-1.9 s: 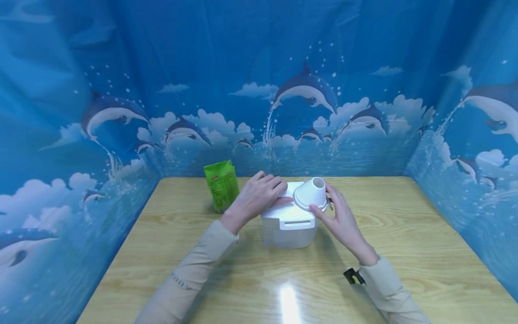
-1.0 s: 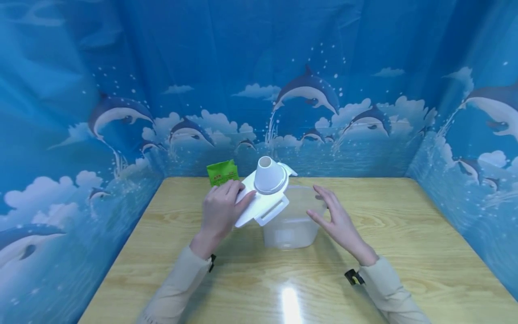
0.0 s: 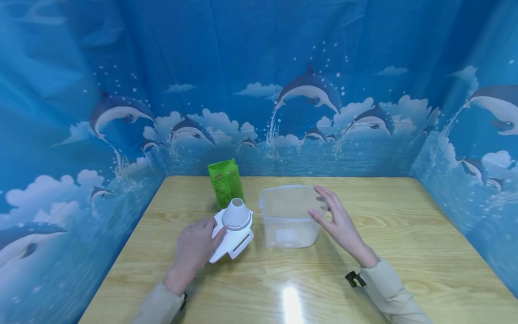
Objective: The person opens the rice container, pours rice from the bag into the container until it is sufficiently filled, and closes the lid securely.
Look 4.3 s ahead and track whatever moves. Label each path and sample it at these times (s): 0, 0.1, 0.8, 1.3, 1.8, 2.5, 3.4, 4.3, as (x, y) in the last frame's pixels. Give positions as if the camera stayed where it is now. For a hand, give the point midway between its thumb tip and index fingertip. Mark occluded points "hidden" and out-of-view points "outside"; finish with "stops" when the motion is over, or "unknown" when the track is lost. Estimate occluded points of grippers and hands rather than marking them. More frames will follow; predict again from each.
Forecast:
green rice bag: (227, 184) (227, 184) (227, 184) (227, 184) (227, 184) (227, 184) (227, 183) (216, 170)
left hand: (218, 230) (221, 231) (225, 236) (224, 238) (218, 220) (217, 187) (229, 195) (217, 179)

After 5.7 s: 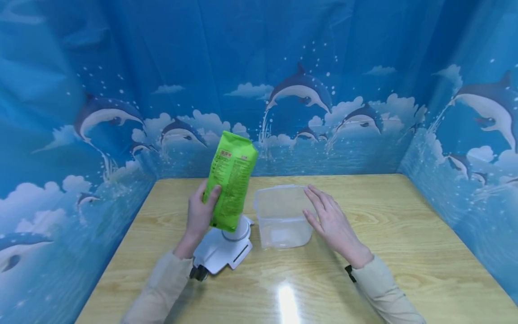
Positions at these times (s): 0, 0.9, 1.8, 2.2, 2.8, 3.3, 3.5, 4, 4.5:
green rice bag: (231, 181) (251, 200) (255, 200) stops
left hand: (219, 184) (241, 194) (246, 192) (246, 193) (247, 193) (248, 191) (249, 190) stops

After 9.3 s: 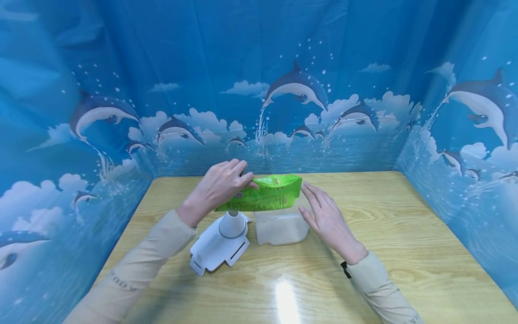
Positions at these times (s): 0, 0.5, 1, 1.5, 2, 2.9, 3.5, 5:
left hand: (247, 184) (251, 183) (252, 181) (254, 179) (256, 179) (256, 180) stops

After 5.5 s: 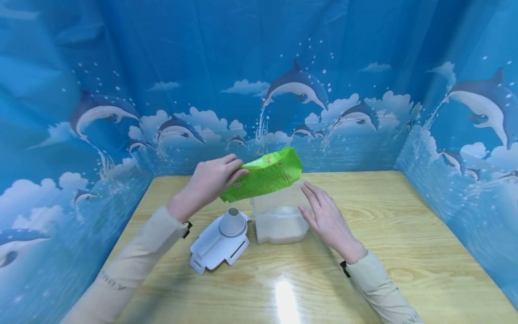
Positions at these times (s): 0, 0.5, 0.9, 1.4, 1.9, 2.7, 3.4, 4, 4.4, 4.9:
white lid with cone cup: (220, 241) (220, 241) (220, 241) (220, 241) (220, 241) (220, 241) (222, 241) (225, 234) (219, 223) (216, 211)
green rice bag: (260, 176) (240, 164) (220, 168) (195, 197) (191, 206) (187, 204) stops
left hand: (243, 175) (220, 175) (203, 174) (177, 194) (174, 201) (187, 190) (215, 236) (215, 230) (207, 220) (202, 208)

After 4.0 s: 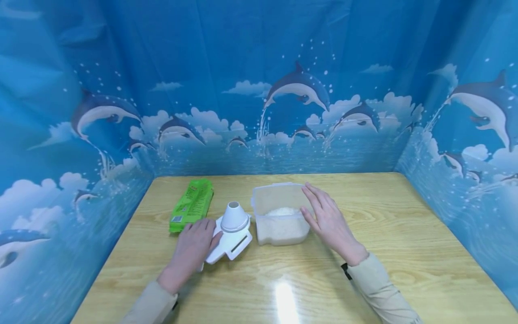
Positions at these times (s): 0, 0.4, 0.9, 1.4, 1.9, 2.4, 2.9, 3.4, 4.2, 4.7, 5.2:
white lid with cone cup: (226, 235) (220, 224) (217, 212) (246, 199) (271, 196) (285, 195) (288, 200) stops
left hand: (216, 231) (207, 221) (203, 209) (232, 196) (259, 190) (277, 189) (280, 192) (280, 193) (258, 186) (259, 203) (259, 206)
right hand: (302, 198) (302, 198) (302, 198) (302, 197) (309, 189) (315, 187) (314, 190) (311, 194) stops

